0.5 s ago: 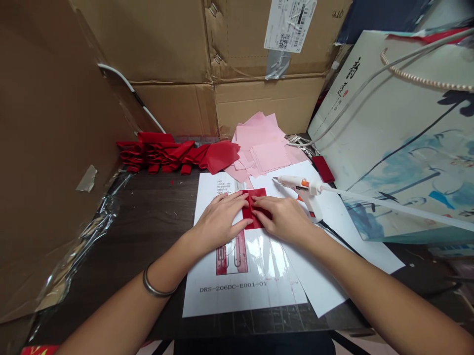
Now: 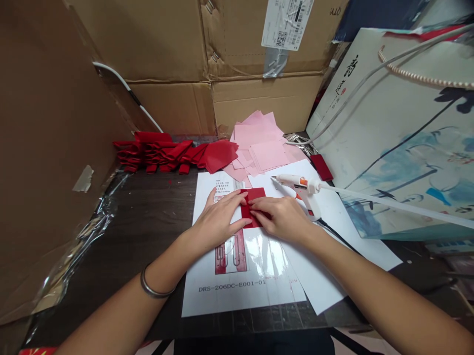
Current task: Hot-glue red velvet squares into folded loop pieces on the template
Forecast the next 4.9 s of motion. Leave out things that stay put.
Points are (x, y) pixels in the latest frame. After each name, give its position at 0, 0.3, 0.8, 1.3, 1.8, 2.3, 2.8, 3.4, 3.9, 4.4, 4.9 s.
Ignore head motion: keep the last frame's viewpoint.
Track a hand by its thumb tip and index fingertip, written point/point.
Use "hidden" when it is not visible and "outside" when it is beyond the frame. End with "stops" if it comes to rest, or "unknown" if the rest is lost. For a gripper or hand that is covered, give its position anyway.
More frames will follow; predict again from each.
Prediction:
left hand: (250, 221)/(249, 204) (250, 221)/(248, 203) (256, 221)/(254, 199) (257, 221)/(255, 194) (257, 218)/(257, 196) (255, 217)/(256, 205) (252, 219)/(255, 205) (254, 220)/(257, 200) (254, 221)/(256, 201) (254, 221)/(256, 199) (247, 218)/(257, 197)
right hand: (257, 212)/(248, 212) (261, 210)/(253, 208) (264, 210)/(255, 208) (272, 209)/(267, 210) (267, 213)/(262, 213) (267, 212)/(261, 213) (271, 211)/(266, 213) (269, 210)/(262, 210) (269, 211)/(258, 206) (261, 217)/(247, 215) (265, 233)/(246, 219)

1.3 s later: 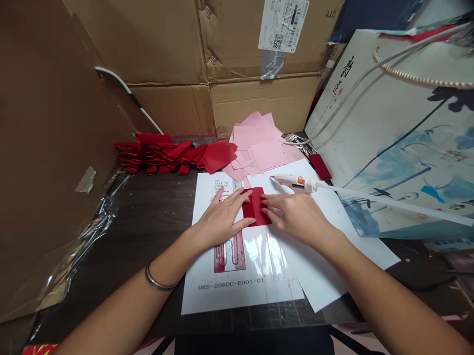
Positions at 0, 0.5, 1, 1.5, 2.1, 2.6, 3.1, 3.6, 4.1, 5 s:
left hand: (255, 221)/(254, 194) (255, 217)/(255, 196) (253, 216)/(254, 204) (250, 218)/(254, 204) (252, 219)/(255, 200) (253, 220)/(254, 201) (252, 220)/(255, 198) (245, 217)/(256, 196) (249, 213)/(255, 196) (251, 224)/(253, 196)
right hand: (270, 208)/(265, 210) (265, 212)/(261, 212) (266, 212)/(259, 212) (269, 210)/(264, 213) (268, 209)/(260, 210) (267, 210)/(256, 205) (259, 216)/(245, 215) (263, 232)/(244, 218) (264, 248)/(250, 239) (257, 222)/(244, 216)

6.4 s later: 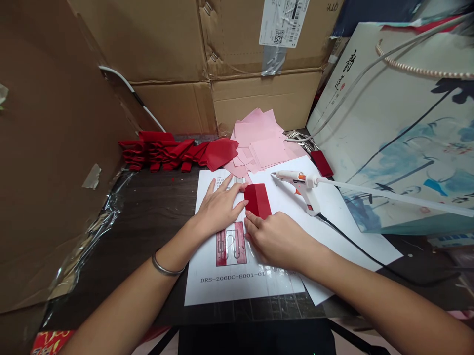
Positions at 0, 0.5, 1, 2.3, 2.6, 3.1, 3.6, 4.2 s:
white hot glue gun: (301, 182) (301, 182) (301, 182) (301, 182) (301, 182) (300, 183) (293, 184) (291, 181)
left hand: (247, 201)/(248, 189) (250, 216)/(249, 190) (250, 223)/(249, 190) (250, 209)/(253, 204) (251, 207)/(252, 201) (250, 205)/(259, 196) (254, 208)/(261, 195) (257, 211)/(261, 193)
right hand: (258, 236)/(249, 225) (250, 244)/(258, 245) (255, 212)/(243, 204) (270, 222)/(266, 220) (306, 215)/(325, 186) (296, 192)/(296, 202) (290, 189)/(294, 204) (288, 187)/(291, 199)

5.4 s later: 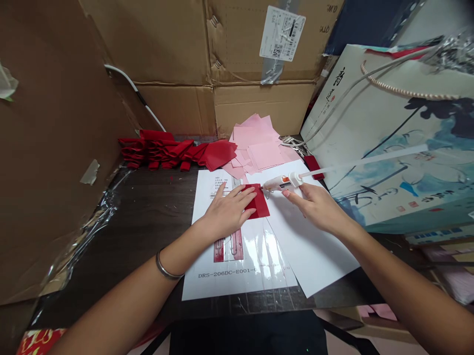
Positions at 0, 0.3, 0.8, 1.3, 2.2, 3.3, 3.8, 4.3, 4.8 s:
white hot glue gun: (286, 184) (287, 186) (300, 199) (305, 209) (302, 208) (293, 199) (278, 209) (297, 183) (298, 182)
right hand: (285, 189)/(283, 195) (286, 191)/(286, 198) (297, 206)/(317, 224) (303, 217)/(326, 234) (300, 215)/(322, 232) (292, 207)/(295, 211) (297, 211)/(282, 206) (294, 192)/(288, 196) (293, 198)/(294, 191)

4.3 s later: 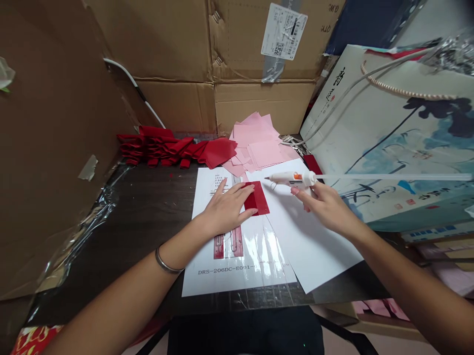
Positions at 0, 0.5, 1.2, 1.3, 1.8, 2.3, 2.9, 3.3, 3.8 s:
left hand: (257, 210)/(256, 189) (257, 210)/(256, 191) (257, 210)/(256, 189) (257, 211)/(256, 190) (255, 210)/(256, 192) (256, 209)/(256, 193) (250, 208)/(249, 193) (245, 206)/(247, 191) (242, 207)/(245, 191)
right hand: (294, 190)/(288, 194) (292, 196)/(294, 189) (271, 187)/(266, 195) (270, 185)/(266, 194) (267, 191)/(258, 195) (269, 201)/(254, 190) (260, 199)/(247, 186) (257, 201)/(245, 189) (255, 202)/(244, 192)

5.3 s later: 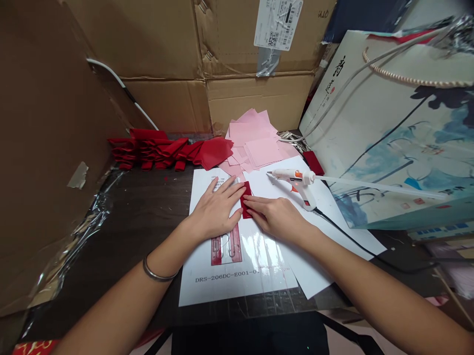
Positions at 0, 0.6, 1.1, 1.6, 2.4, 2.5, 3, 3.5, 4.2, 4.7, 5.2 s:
red velvet piece: (247, 200) (247, 200) (246, 200) (248, 200) (248, 200) (248, 199) (244, 191) (235, 184) (235, 185) (252, 192) (258, 187)
left hand: (242, 210)/(249, 190) (239, 206)/(245, 187) (237, 204)/(244, 186) (241, 205)/(247, 194) (241, 205)/(247, 193) (241, 204)/(247, 192) (244, 191)/(237, 182) (240, 188)/(238, 198) (240, 189)/(242, 190) (249, 197)/(251, 202) (241, 191)/(242, 199)
right hand: (251, 211)/(243, 206) (252, 211)/(242, 207) (251, 211)/(242, 205) (265, 221)/(244, 211) (261, 206)/(255, 201) (258, 205)/(256, 204) (251, 200)/(255, 207) (247, 206)/(246, 214) (262, 202)/(257, 183) (254, 201)/(256, 206) (257, 197)/(259, 201)

